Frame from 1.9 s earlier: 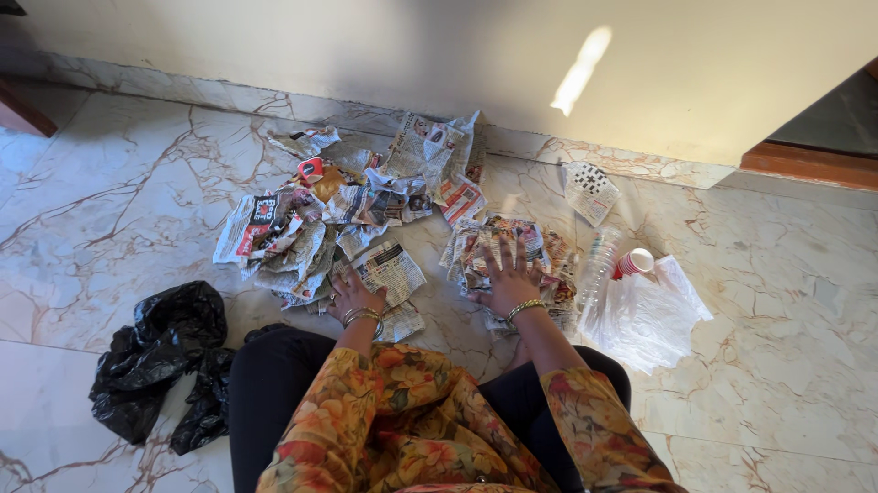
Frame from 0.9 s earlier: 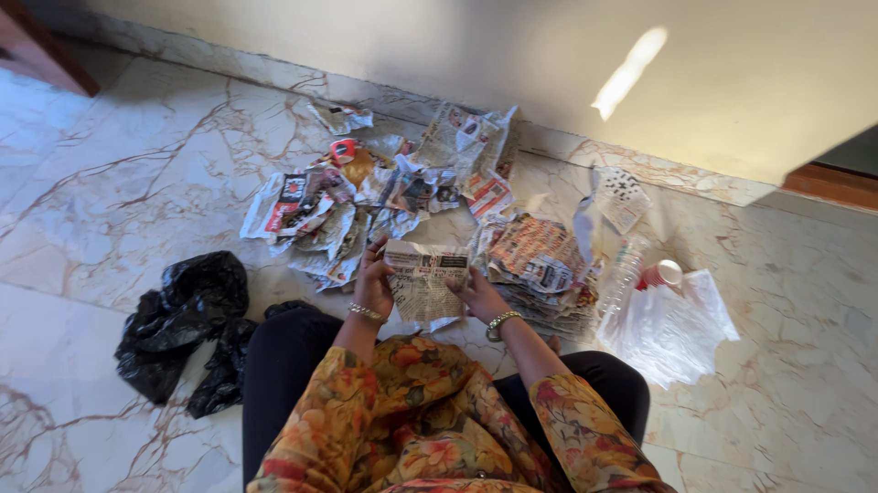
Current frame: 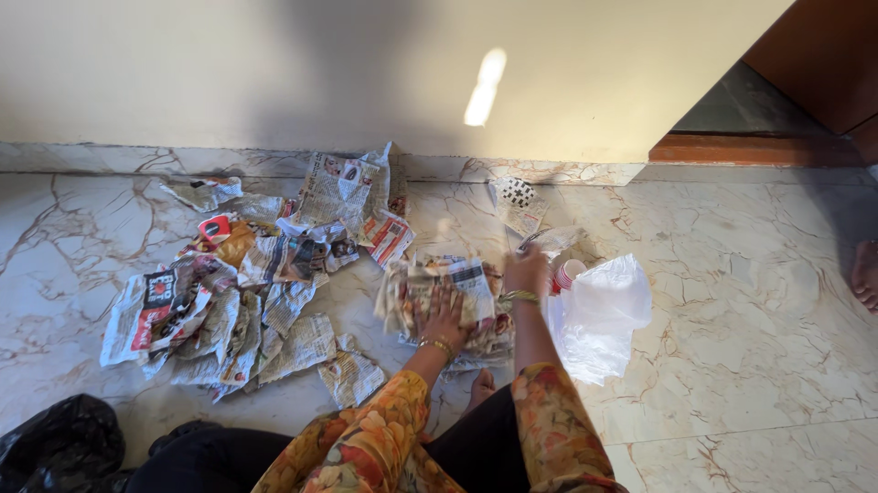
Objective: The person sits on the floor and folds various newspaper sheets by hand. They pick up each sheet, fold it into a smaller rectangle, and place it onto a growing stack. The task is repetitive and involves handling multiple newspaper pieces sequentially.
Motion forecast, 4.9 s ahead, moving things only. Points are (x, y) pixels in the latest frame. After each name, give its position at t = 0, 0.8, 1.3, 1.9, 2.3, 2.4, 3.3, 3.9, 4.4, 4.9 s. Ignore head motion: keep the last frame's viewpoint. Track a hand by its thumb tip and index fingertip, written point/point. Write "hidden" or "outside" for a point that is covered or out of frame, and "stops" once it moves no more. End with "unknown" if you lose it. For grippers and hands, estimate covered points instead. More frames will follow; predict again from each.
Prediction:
newspaper piece with black headline: (450, 290) (450, 297) (450, 297) (449, 300) (436, 295) (431, 301) hidden hidden hidden hidden
newspaper piece with colour photos: (551, 242) (546, 245) (535, 247) (536, 241) (459, 234) (447, 266) (442, 292) (438, 301) hidden hidden
white newspaper piece with crossword: (517, 203) (517, 203) (517, 203) (517, 203) (517, 203) (517, 203) (517, 203) (485, 179) (436, 286) (435, 284)
left hand: (475, 323)/(461, 291) (474, 334)/(459, 298) (475, 335)/(459, 300) (472, 335)/(457, 299) (468, 334)/(455, 297) (465, 336)/(453, 298) (464, 330)/(454, 304) (458, 337)/(450, 308) (436, 376)/(441, 353) (448, 308)/(428, 281)
right hand: (512, 255)/(526, 248) (547, 239)/(562, 240) (534, 240)/(553, 237) (539, 236)/(547, 232) (466, 284)/(477, 260) (455, 321)/(460, 293) (485, 243)/(492, 228) (477, 208)/(481, 193) (429, 328)/(438, 331) (454, 310)/(464, 277)

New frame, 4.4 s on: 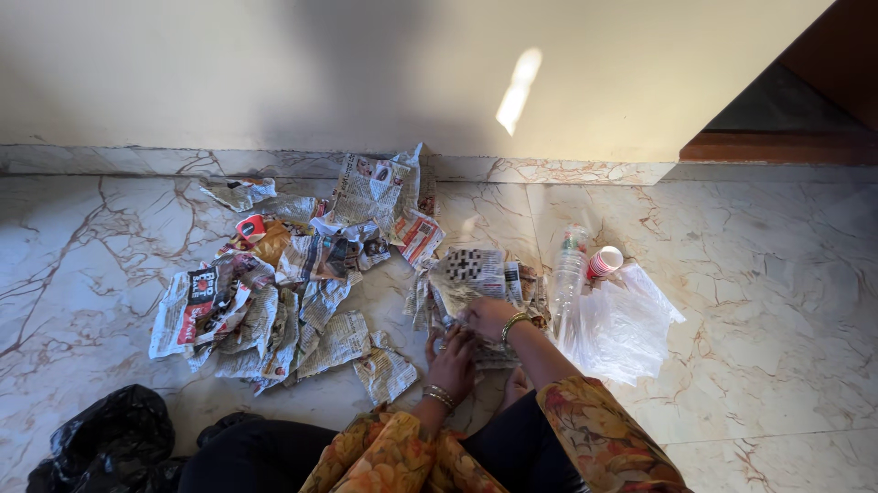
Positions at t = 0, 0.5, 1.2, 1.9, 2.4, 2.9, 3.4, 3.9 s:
small stained newspaper scrap: (386, 373) (386, 373) (386, 373) (386, 373) (381, 369) (378, 346) (388, 313) (368, 311)
newspaper piece with text and small puzzle grid: (336, 342) (336, 342) (336, 342) (344, 332) (347, 333) (343, 316) (345, 316) (371, 343)
left hand: (470, 361)/(475, 340) (483, 297)/(463, 271) (478, 314)/(439, 270) (347, 359)/(314, 340) (334, 366)/(328, 346) (336, 344)/(330, 343) (339, 334)/(337, 332) (357, 326)/(350, 315)
right hand: (464, 315)/(472, 319) (486, 300)/(496, 268) (483, 306)/(500, 267) (464, 296)/(482, 267) (396, 375)/(407, 347) (394, 347)/(401, 344) (410, 321)/(412, 316) (385, 334)/(398, 330)

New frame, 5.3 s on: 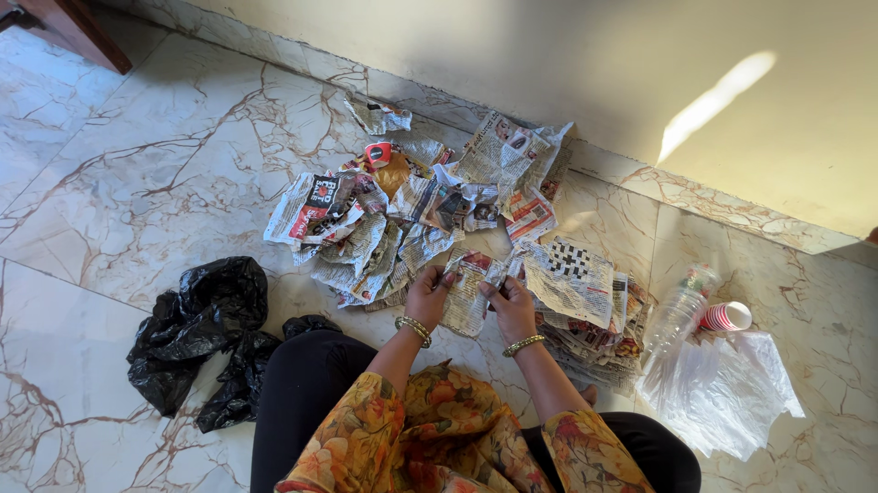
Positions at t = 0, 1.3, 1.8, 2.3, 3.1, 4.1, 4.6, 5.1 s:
small stained newspaper scrap: (471, 285) (484, 283) (493, 294) (613, 268) (597, 279) hidden hidden hidden
newspaper piece with text and small puzzle grid: (458, 312) (470, 310) (476, 316) (463, 261) (491, 271) (577, 272) (564, 269) (563, 279)
left hand: (452, 274)/(455, 275) (456, 277)/(454, 282) (465, 285)/(469, 282) (451, 259)/(447, 267) (470, 267)/(466, 277) (477, 275)/(477, 280) stops
right hand: (483, 284)/(486, 287) (501, 275)/(512, 266) (511, 283)/(515, 282) (629, 259)/(641, 266) (548, 285)/(556, 275) (613, 261)/(611, 260) (583, 269)/(592, 255) (522, 301)/(564, 274)

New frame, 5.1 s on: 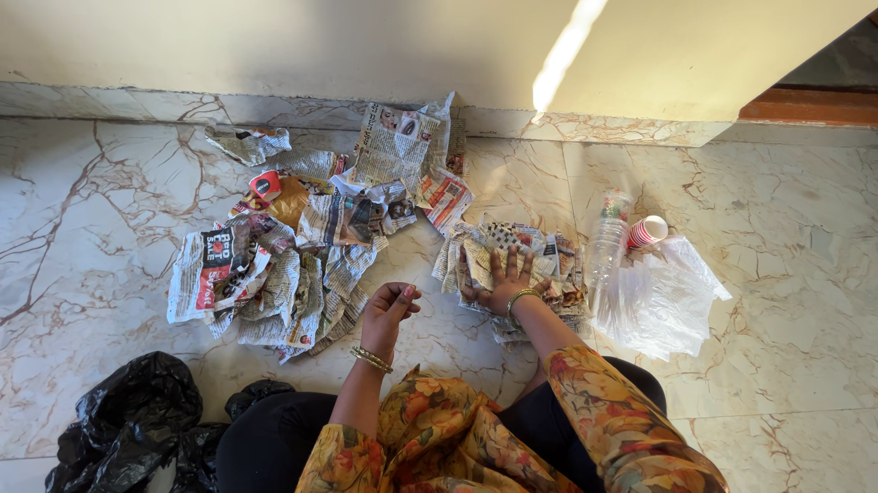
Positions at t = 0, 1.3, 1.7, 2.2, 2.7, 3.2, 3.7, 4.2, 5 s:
newspaper piece with text and small puzzle grid: (497, 255) (500, 248) (507, 257) (509, 262) (515, 255) stops
left hand: (408, 289)/(412, 292) (375, 316)/(376, 320) (372, 320)/(373, 325) (371, 321)/(372, 327) (423, 263)/(424, 265) (353, 273)/(357, 278) (356, 310)/(342, 295) (377, 318)/(365, 288) (356, 281)/(344, 264)
right hand: (464, 292)/(496, 251) (460, 330)/(492, 258) (470, 319)/(502, 254) (469, 314)/(505, 255) (482, 318)/(497, 278) (477, 285)/(475, 277) (431, 292)/(427, 285) (430, 293)/(426, 288) (437, 283)/(433, 279)

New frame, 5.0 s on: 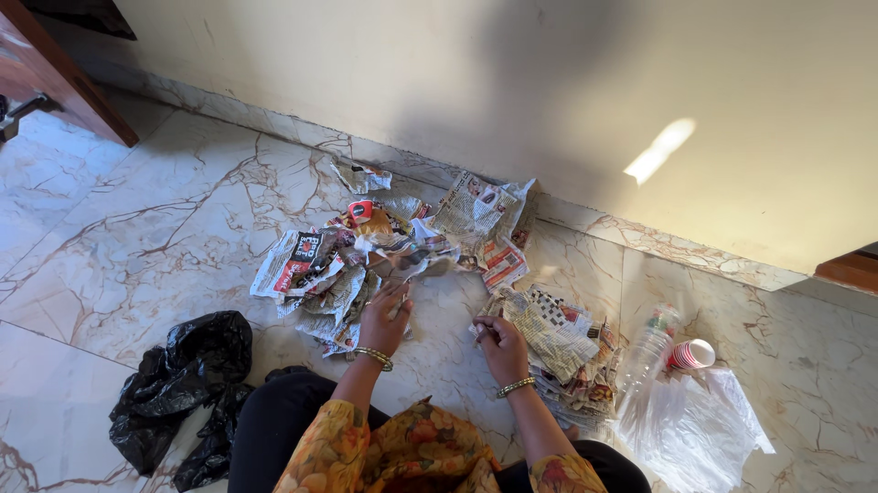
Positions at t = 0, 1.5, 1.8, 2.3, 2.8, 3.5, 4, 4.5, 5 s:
crumpled newspaper sheet with dark photos: (407, 260) (449, 322) (460, 338) (460, 336) (478, 344) (471, 322) (572, 329) (563, 322) (559, 329)
left hand: (410, 303)/(405, 286) (424, 301)/(417, 294) (450, 319)/(449, 323) (439, 312)/(441, 319) (467, 338)/(459, 337) (435, 309)/(436, 313) (434, 303)/(432, 313) stops
right hand: (479, 327)/(476, 322) (469, 327)/(491, 302) (473, 321)/(482, 318) (482, 321)/(497, 305) (520, 301)/(521, 304) (493, 312)/(497, 316) (598, 330)/(615, 329) (547, 311)/(570, 290) (537, 322)/(557, 304)

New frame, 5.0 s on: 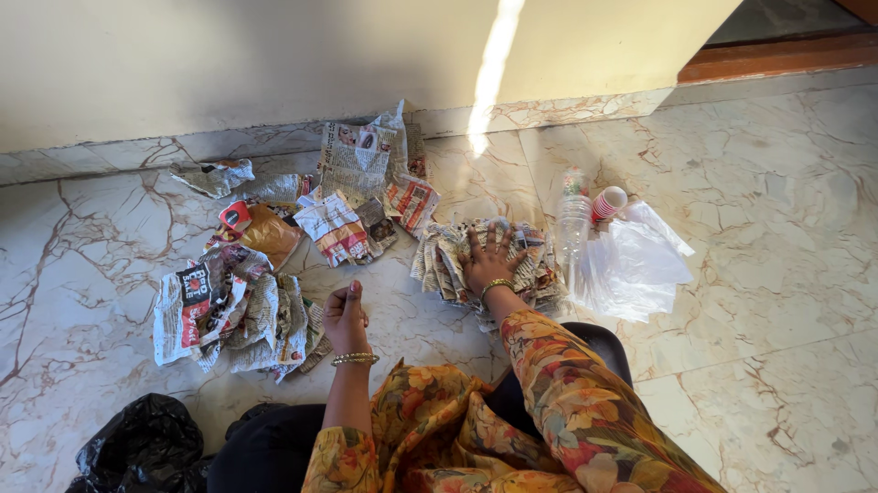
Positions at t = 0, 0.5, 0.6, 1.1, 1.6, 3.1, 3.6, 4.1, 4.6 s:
crumpled newspaper sheet with dark photos: (483, 251) (482, 248) (481, 248) (493, 230) (505, 216) (502, 252) (503, 284) stops
stack of flattened newspaper pieces: (490, 271) (490, 271) (490, 271) (494, 275) (503, 262) (503, 291) (510, 302) stops
left hand: (355, 283)/(355, 297) (359, 284)/(362, 293) (363, 286)/(368, 291) (405, 245)/(387, 250) (448, 252)/(425, 253) (428, 294)/(390, 281) (330, 304)/(308, 297) (308, 366)/(309, 356) (320, 361)/(305, 341)
right hand: (460, 254)/(472, 229) (459, 251)/(473, 226) (460, 248)/(474, 224) (485, 245)/(508, 204) (479, 257)/(490, 224) (517, 276)/(511, 261) (490, 287)/(479, 276) (415, 316)/(405, 313) (407, 323)/(398, 318)

